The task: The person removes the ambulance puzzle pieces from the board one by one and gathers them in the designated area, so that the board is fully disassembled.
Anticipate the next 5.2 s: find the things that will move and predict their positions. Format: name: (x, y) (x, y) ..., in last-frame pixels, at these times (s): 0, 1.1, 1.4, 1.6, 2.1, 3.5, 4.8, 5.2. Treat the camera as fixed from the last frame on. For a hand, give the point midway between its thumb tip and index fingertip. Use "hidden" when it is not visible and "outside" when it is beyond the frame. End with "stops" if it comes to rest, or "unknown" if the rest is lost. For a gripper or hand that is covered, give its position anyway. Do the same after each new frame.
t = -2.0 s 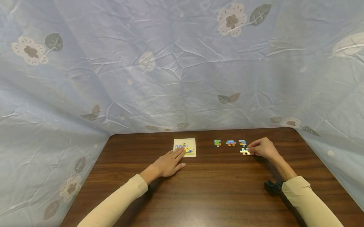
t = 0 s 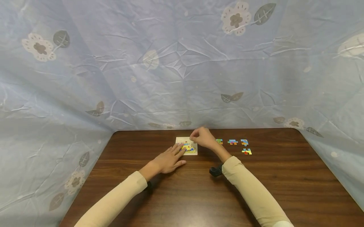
yellow cross-shaped puzzle piece with blue top: (187, 146) (186, 146) (186, 146) (186, 146) (186, 146) (211, 143) (233, 150) (234, 151)
right hand: (190, 139) (185, 145) (185, 144) (186, 143) (185, 141) (211, 140) (235, 146) (236, 148)

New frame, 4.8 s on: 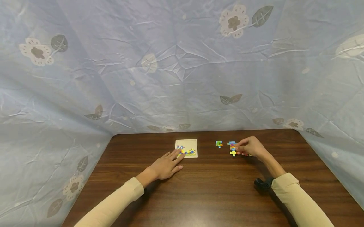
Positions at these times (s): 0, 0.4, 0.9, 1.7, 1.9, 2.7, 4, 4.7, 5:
right hand: (235, 147) (235, 149) (234, 150) (235, 149) (235, 146) (199, 137) (181, 148) stops

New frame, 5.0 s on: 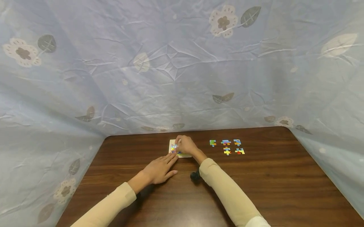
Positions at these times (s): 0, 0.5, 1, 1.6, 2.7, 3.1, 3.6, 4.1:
blue and white puzzle piece with yellow tips: (174, 148) (175, 148) (175, 148) (176, 148) (182, 141) (193, 140) (206, 141) (214, 145)
right hand: (175, 147) (177, 145) (176, 147) (176, 146) (183, 139) (195, 137) (207, 139) (216, 143)

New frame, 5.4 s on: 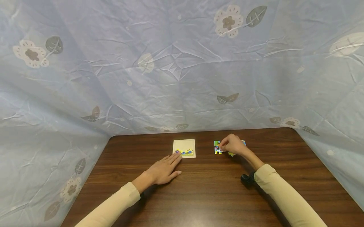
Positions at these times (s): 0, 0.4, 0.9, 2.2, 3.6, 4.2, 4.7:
right hand: (220, 148) (219, 148) (219, 148) (212, 140) (188, 152) stops

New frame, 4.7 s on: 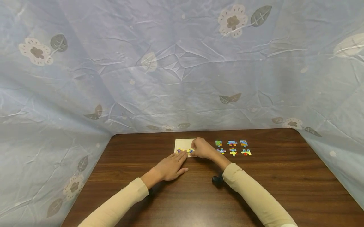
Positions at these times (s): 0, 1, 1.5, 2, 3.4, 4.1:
yellow-green corner puzzle piece with blue wheel: (192, 152) (193, 146) (204, 142) (226, 141) (251, 161) (250, 161)
right hand: (190, 151) (193, 145) (204, 140) (227, 138) (251, 159) (252, 159)

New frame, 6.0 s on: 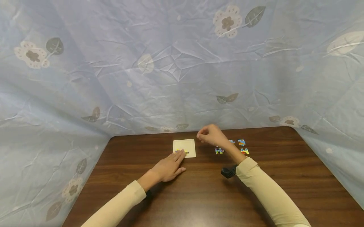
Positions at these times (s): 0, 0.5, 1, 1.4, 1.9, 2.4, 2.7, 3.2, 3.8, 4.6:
yellow, blue and green edge puzzle piece: (186, 153) (186, 153) (184, 153) (184, 153) (183, 153) (184, 153) (184, 153) (185, 150) (194, 147) (211, 148)
right hand: (197, 137) (184, 149) (183, 153) (183, 153) (183, 153) (183, 152) (184, 152) (184, 147) (196, 144) (212, 146)

